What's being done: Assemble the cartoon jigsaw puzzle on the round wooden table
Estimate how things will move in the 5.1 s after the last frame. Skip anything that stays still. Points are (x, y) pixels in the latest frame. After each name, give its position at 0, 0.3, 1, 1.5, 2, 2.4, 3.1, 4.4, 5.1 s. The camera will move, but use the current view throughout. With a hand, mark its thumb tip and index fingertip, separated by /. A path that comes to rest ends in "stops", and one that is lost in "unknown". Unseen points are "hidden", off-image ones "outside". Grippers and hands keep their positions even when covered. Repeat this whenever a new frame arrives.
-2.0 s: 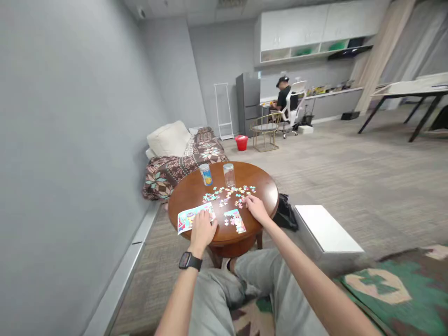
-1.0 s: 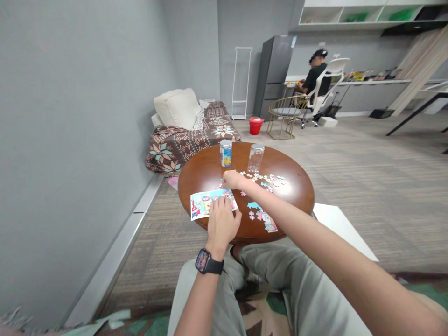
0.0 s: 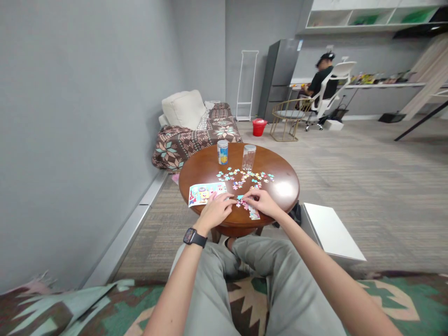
left hand: (230, 207)/(239, 205) (232, 205)/(234, 203) (232, 205)/(234, 203) (233, 204)/(234, 201) (235, 203)/(233, 202) (235, 205)/(234, 198) (239, 204)/(236, 201) (241, 200)/(240, 200) (244, 203)/(243, 206)
right hand: (244, 200)/(242, 201) (242, 203)/(240, 204) (241, 202)/(240, 204) (251, 209)/(243, 208) (250, 211)/(243, 209) (254, 203)/(249, 201) stops

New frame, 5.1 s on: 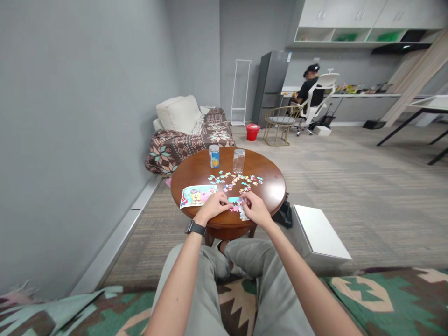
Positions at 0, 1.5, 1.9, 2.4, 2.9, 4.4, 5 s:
left hand: (233, 205)/(232, 208) (231, 208)/(232, 207) (231, 209)/(232, 206) (231, 209)/(230, 202) (232, 209)/(233, 199) (227, 203)/(221, 195) (226, 203)/(222, 197)
right hand: (245, 204)/(240, 201) (238, 207)/(230, 201) (238, 206)/(231, 200) (248, 199)/(241, 197) (248, 200)/(241, 199) (247, 200)/(242, 202) (246, 199)/(242, 197)

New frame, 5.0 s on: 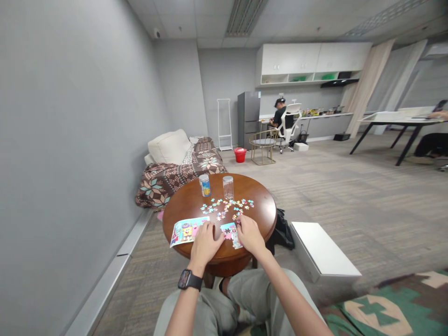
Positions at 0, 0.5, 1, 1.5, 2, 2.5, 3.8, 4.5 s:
left hand: (221, 233)/(216, 227) (222, 235)/(219, 226) (222, 236)/(218, 226) (222, 235)/(219, 227) (221, 235)/(218, 227) (222, 235)/(219, 227) (221, 236)/(221, 228) (223, 236)/(225, 233)
right hand: (240, 225)/(236, 224) (239, 227)/(236, 220) (239, 222)/(238, 218) (236, 206)/(232, 207) (248, 212)/(240, 206) (248, 213)/(237, 207) (240, 214)/(236, 213) (241, 214)/(238, 214)

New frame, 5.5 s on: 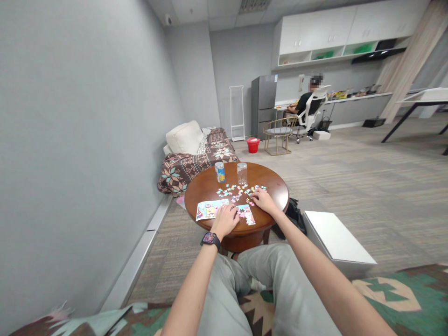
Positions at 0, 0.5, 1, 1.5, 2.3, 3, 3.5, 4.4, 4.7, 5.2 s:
left hand: (238, 214)/(240, 211) (239, 214)/(239, 209) (236, 211)/(237, 206) (233, 209)/(235, 204) (233, 210)/(235, 206) (233, 210)/(235, 205) (239, 215)/(239, 210) stops
right hand: (253, 197)/(249, 197) (256, 199)/(249, 197) (257, 198)/(250, 197) (256, 199)/(250, 197) (257, 199)/(251, 198) (256, 199)/(252, 198) (251, 197)/(250, 198) (245, 207)/(241, 207) stops

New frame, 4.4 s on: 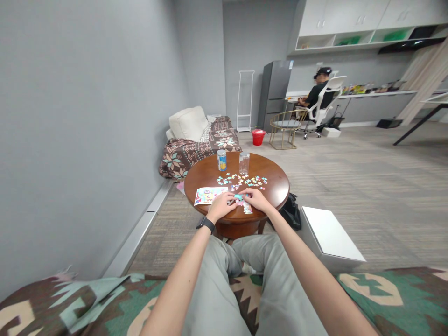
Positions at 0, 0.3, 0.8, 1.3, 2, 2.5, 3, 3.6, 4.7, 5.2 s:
right hand: (243, 197)/(239, 196) (242, 198)/(240, 199) (242, 197)/(241, 197) (243, 199)/(241, 199) (243, 201)/(242, 204) (251, 193)/(247, 191) (255, 190)/(252, 188) (251, 195)/(247, 191) stops

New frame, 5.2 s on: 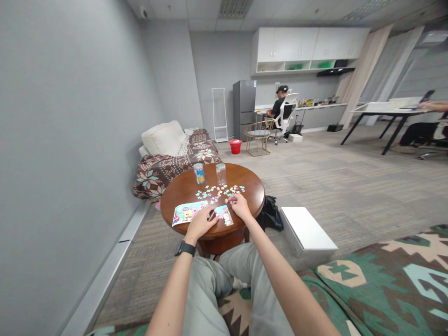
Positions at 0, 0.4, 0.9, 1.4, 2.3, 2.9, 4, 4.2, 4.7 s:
right hand: (232, 206)/(228, 202) (231, 202)/(230, 199) (230, 201)/(231, 198) stops

